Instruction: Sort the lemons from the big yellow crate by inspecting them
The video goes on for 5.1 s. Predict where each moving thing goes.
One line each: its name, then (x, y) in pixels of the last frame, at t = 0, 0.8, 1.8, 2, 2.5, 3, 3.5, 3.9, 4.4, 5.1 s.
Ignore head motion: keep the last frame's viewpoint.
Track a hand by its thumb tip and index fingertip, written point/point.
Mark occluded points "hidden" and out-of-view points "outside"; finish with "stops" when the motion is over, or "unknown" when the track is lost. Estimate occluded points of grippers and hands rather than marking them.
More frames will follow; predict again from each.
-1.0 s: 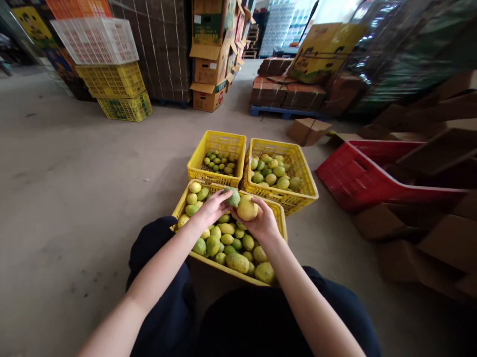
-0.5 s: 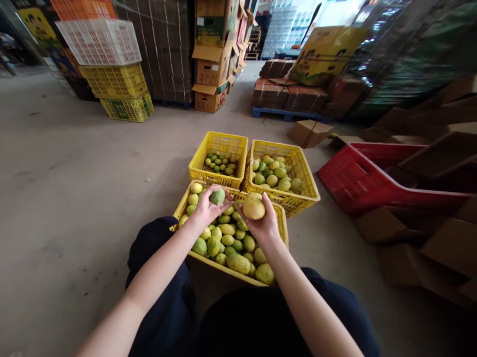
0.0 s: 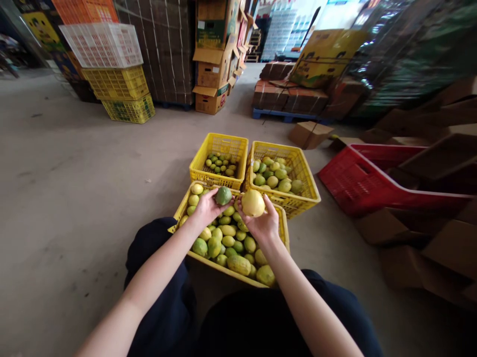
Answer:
small green lemon: (223, 196) (214, 196) (217, 189) (216, 191) (226, 185) (219, 190) (227, 260) (239, 163) hidden hidden
round yellow lemon: (253, 203) (244, 204) (249, 203) (260, 210) (265, 203) (263, 204) (277, 204) (274, 207) (235, 237) (273, 180)
left hand: (218, 189)/(224, 187) (207, 191)/(214, 187) (211, 183)/(217, 183) (216, 181)/(214, 181) (220, 181)/(221, 180) (213, 184)/(220, 178) (239, 263)/(238, 264) (216, 158)/(213, 158) (217, 198)/(215, 199) (201, 211)/(198, 208)
right hand: (260, 196)/(251, 192) (250, 201)/(238, 193) (257, 196)/(250, 196) (268, 197)/(264, 199) (277, 199)/(273, 198) (277, 201)/(266, 193) (292, 194)/(283, 193) (291, 197)/(284, 197) (235, 226)/(239, 228) (276, 204)/(270, 202)

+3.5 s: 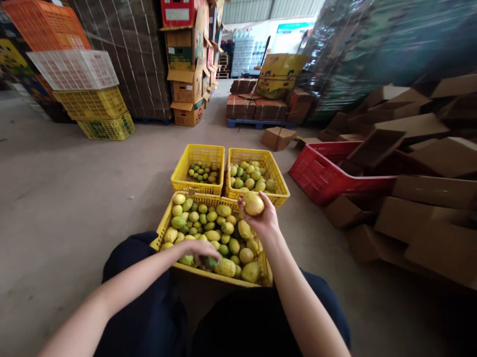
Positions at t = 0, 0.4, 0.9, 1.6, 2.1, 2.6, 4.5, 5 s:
small green lemon: (209, 263) (213, 170) hidden hidden hidden hidden hidden hidden
round yellow lemon: (253, 203) (251, 206) (220, 241) (248, 182) (248, 182) (248, 182) hidden hidden
large bumpy yellow lemon: (244, 229) (244, 229) (244, 229) (244, 229) (241, 227) (243, 225) (249, 191) (240, 189)
left hand: (220, 264)/(220, 264) (192, 168)/(189, 168) (195, 204)/(195, 205) (182, 219)/(180, 217) (177, 222)/(176, 217) (157, 226)/(156, 220) (224, 248)/(224, 244) (217, 189)/(211, 181)
right hand: (256, 192)/(250, 192) (256, 195)/(251, 195) (215, 228)/(218, 230) (249, 203)/(244, 202) (239, 222)/(242, 218) (238, 231)/(244, 223) (260, 181)/(240, 180) (242, 181)/(238, 182)

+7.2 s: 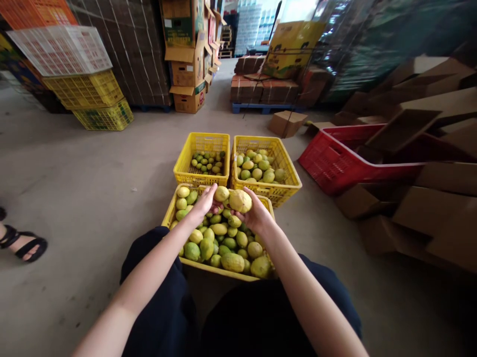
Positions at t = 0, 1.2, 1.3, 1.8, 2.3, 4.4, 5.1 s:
large bumpy yellow lemon: (240, 201) (244, 200) (245, 200) (242, 201) (250, 186) (229, 205) (230, 206)
small yellow lemon: (221, 194) (224, 193) (225, 193) (224, 191) (221, 184) hidden (207, 198)
left hand: (218, 181)/(222, 191) (220, 183)/(228, 191) (220, 183)/(230, 192) (221, 183)/(230, 194) (231, 195)/(220, 179) unknown
right hand: (241, 190)/(231, 193) (245, 190)/(235, 193) (246, 189)/(235, 193) (244, 189)/(235, 193) (239, 193)/(253, 177) (227, 194)/(221, 197) (234, 194)/(230, 194)

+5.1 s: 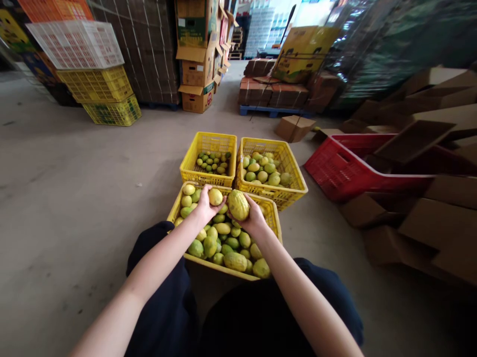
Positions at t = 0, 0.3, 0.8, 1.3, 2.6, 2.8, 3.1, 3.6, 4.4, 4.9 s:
large bumpy yellow lemon: (238, 205) (242, 201) (239, 203) (245, 204) (248, 199) (250, 196) (249, 195) (243, 196) (245, 190) (241, 192)
small yellow lemon: (215, 196) (216, 197) (214, 195) (212, 193) (214, 192) (216, 192) (218, 190) (217, 189) (220, 187) (216, 189)
left hand: (212, 185)/(215, 185) (212, 187)/(218, 186) (209, 187)/(217, 184) (207, 188)/(215, 183) (209, 186)/(216, 183) (210, 186)/(218, 183) (213, 184)/(221, 184) (216, 181)/(217, 184) (231, 193)/(223, 178) (227, 196)/(220, 181)
right hand: (242, 194)/(238, 194) (247, 192)/(240, 191) (243, 191)/(236, 188) (246, 190)/(235, 186) (251, 194)/(242, 193) (257, 189)/(247, 188) (255, 187)/(247, 188) (250, 186)/(248, 189) (235, 194)/(244, 187) (231, 197)/(242, 185)

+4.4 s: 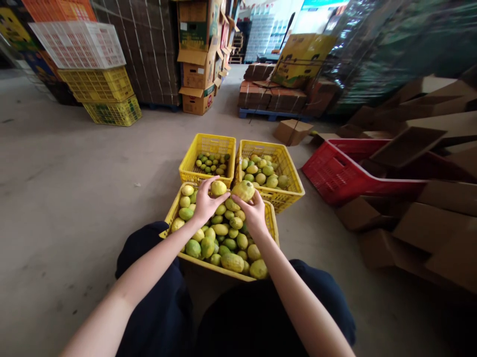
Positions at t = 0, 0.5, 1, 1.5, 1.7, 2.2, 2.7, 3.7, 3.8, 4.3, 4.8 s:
large bumpy yellow lemon: (243, 191) (239, 193) (238, 193) (236, 194) (236, 194) (234, 193) (234, 198) (240, 206) stops
small yellow lemon: (218, 187) (215, 189) (215, 189) (216, 191) (216, 191) (219, 186) (219, 192) (223, 198) stops
left hand: (229, 193)/(221, 179) (225, 196)/(218, 182) (225, 197)/(217, 181) (225, 200)/(220, 184) (225, 200)/(220, 183) (218, 186)/(217, 183) (217, 187)/(221, 191) (222, 181)/(237, 193) (221, 180)/(237, 192) stops
right hand: (232, 195)/(242, 188) (229, 198)/(240, 186) (229, 198)/(240, 186) (227, 199)/(236, 187) (226, 199)/(237, 188) (239, 192)/(238, 189) (233, 194)/(232, 194) (243, 191)/(229, 195) (243, 191)/(231, 194) (247, 194)/(237, 194) (246, 190)/(237, 192)

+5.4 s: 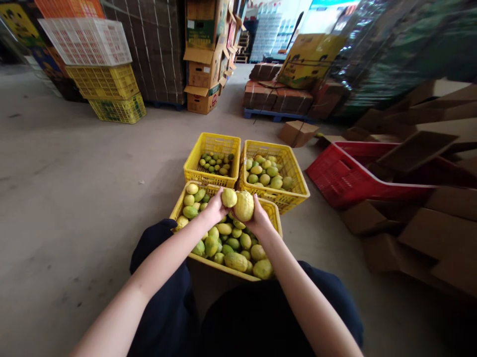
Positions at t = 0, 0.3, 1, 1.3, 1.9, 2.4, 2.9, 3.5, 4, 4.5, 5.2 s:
large bumpy yellow lemon: (244, 206) (249, 205) (263, 212) (254, 217) (242, 203) hidden hidden hidden hidden hidden hidden
small yellow lemon: (229, 197) (227, 200) (227, 164) hidden hidden hidden hidden hidden hidden hidden hidden
large oval yellow lemon: (203, 233) (203, 233) (203, 233) (203, 233) (203, 233) (203, 233) (201, 231) (201, 232) (246, 216) (274, 211) (274, 208)
left hand: (224, 185)/(230, 191) (224, 188)/(231, 193) (199, 166)/(197, 161) (201, 180)/(200, 176) (213, 198)/(211, 194) (208, 216)/(206, 211) (207, 233)/(207, 227) (207, 237)/(209, 232) (229, 188)/(232, 193) unknown
right hand: (251, 192)/(242, 193) (256, 192)/(246, 195) (271, 199)/(263, 202) (259, 203)/(253, 209) (250, 200)/(248, 199) (260, 200)/(255, 196) (269, 202)/(264, 196) (273, 204)/(269, 197) (252, 204)/(247, 206) (276, 201)/(277, 202) (279, 197)/(277, 199)

